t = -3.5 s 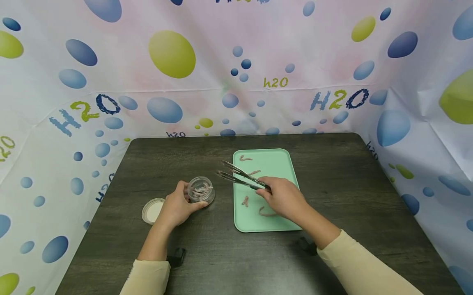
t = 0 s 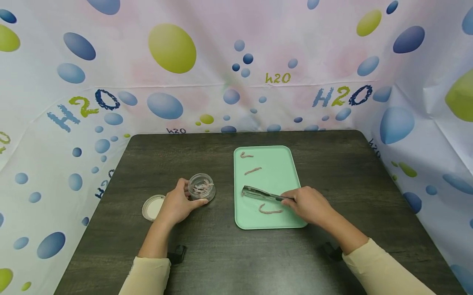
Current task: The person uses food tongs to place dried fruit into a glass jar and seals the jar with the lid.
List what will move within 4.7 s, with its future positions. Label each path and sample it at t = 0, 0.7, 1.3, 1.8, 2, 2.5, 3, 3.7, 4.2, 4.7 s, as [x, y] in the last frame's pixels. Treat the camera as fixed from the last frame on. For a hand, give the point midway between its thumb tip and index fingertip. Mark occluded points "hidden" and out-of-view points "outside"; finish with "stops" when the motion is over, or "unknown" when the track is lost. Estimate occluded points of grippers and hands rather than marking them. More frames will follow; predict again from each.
metal food tongs: [268, 196] [249, 188] [238, 185] [228, 183] [225, 183] [224, 182] [229, 181] [251, 180] [266, 177] [273, 174]
short folded dried fruit strip: [243, 193] [224, 186] [214, 182] [204, 181] [203, 181] [201, 184] hidden hidden hidden hidden
right hand: [281, 202] [263, 196] [251, 192] [241, 190] [239, 189] [237, 188] [242, 188] [263, 188] [278, 185] [285, 182]

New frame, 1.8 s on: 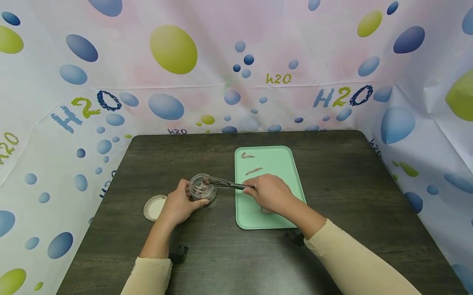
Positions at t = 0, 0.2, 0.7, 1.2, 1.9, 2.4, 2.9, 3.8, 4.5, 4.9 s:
metal food tongs: [228, 184] [226, 184] [225, 182] [230, 181] [252, 180] [267, 178] [274, 175] [278, 174] stops
right hand: [242, 190] [240, 190] [238, 188] [242, 189] [264, 188] [278, 185] [286, 182] stops

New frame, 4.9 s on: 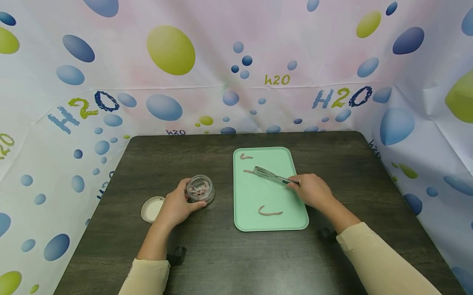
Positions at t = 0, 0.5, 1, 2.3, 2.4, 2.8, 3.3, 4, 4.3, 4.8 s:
metal food tongs: [276, 176] [276, 174] [270, 172] [231, 179] [229, 180] [221, 181] [228, 176] [251, 176] [260, 179] [281, 189]
straight dried fruit strip: [252, 171] [252, 170] [244, 167] [205, 177] [201, 179] [194, 182] hidden hidden hidden hidden
right hand: [288, 184] [289, 182] [284, 179] [247, 185] [245, 186] [241, 188] [243, 184] [263, 185] [272, 189] [290, 199]

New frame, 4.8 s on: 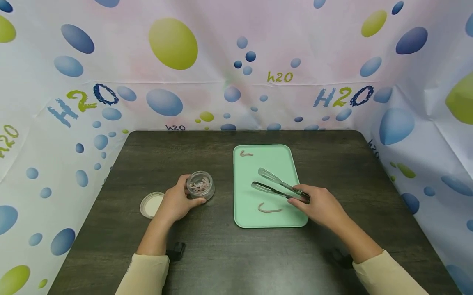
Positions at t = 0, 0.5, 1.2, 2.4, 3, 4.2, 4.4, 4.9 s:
metal food tongs: [281, 187] [295, 205] [304, 212] [304, 209] [298, 192] [246, 178] [238, 178] [229, 180]
long hooked dried fruit strip: [268, 211] [268, 211] [268, 211] [267, 203] [261, 182] [211, 173] [204, 174] [198, 177]
right hand: [290, 197] [305, 213] [314, 222] [316, 219] [310, 202] [260, 189] [253, 189] [245, 190]

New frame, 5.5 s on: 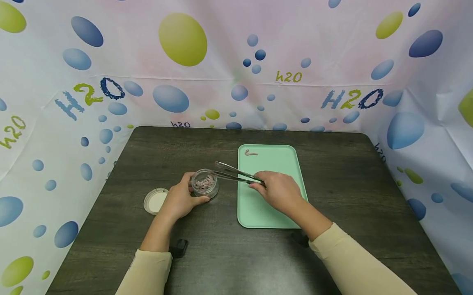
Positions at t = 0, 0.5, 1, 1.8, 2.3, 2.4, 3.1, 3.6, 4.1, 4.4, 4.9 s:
metal food tongs: [239, 175] [250, 168] [264, 162] [273, 159] [273, 159] [273, 159] [273, 160] [275, 161] [278, 160] [274, 160] [262, 161]
small curled dried fruit strip: [250, 153] [250, 153] [250, 153] [250, 153] [250, 153] [250, 153] [250, 152] [251, 153] [253, 153] [249, 153] [233, 153]
right hand: [252, 187] [262, 179] [275, 172] [282, 166] [282, 166] [282, 166] [282, 167] [284, 169] [288, 170] [286, 171] [275, 172]

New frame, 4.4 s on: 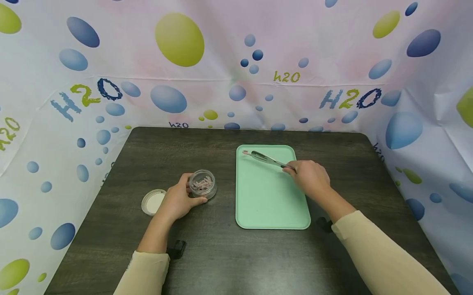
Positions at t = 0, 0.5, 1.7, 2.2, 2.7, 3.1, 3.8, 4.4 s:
metal food tongs: [273, 161] [260, 161] [231, 178] [231, 177] [238, 173] [251, 168] [285, 167] [319, 177]
small curled dried fruit strip: [248, 153] [231, 153] [204, 176] hidden hidden hidden hidden hidden
right hand: [284, 171] [273, 172] [247, 188] [246, 187] [248, 180] [260, 178] [294, 177] [326, 188]

